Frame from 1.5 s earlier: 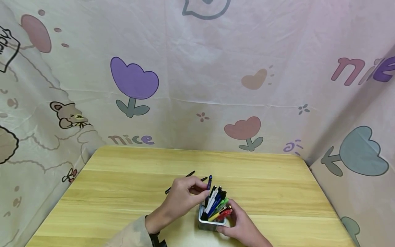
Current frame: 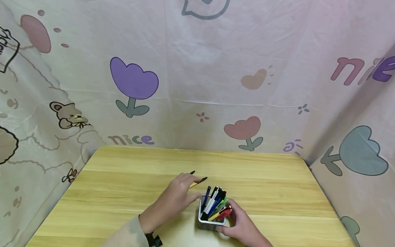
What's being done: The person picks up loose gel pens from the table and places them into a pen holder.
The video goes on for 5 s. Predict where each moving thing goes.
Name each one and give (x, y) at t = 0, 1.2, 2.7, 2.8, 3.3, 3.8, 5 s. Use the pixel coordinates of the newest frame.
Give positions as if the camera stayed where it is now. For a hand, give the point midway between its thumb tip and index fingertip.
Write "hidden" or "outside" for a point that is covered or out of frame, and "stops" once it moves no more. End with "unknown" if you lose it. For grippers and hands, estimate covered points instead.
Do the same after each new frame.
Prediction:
blue gel pen: (181, 181) (181, 181) (180, 169) (181, 170) (193, 178) (202, 190) (208, 200)
left hand: (198, 190) (171, 188) (175, 164) (176, 164) (193, 172) (203, 181) (208, 200)

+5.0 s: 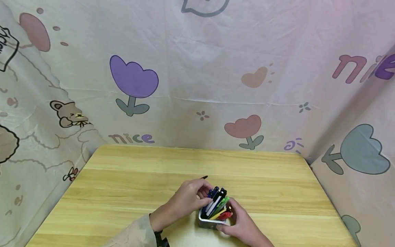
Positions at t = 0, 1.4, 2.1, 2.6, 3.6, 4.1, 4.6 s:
yellow gel pen with black tip: hidden (191, 184) (191, 185) (192, 177) (186, 170) (193, 175) (205, 189)
left hand: (209, 198) (177, 190) (174, 194) (177, 183) (180, 165) (189, 169) (202, 182)

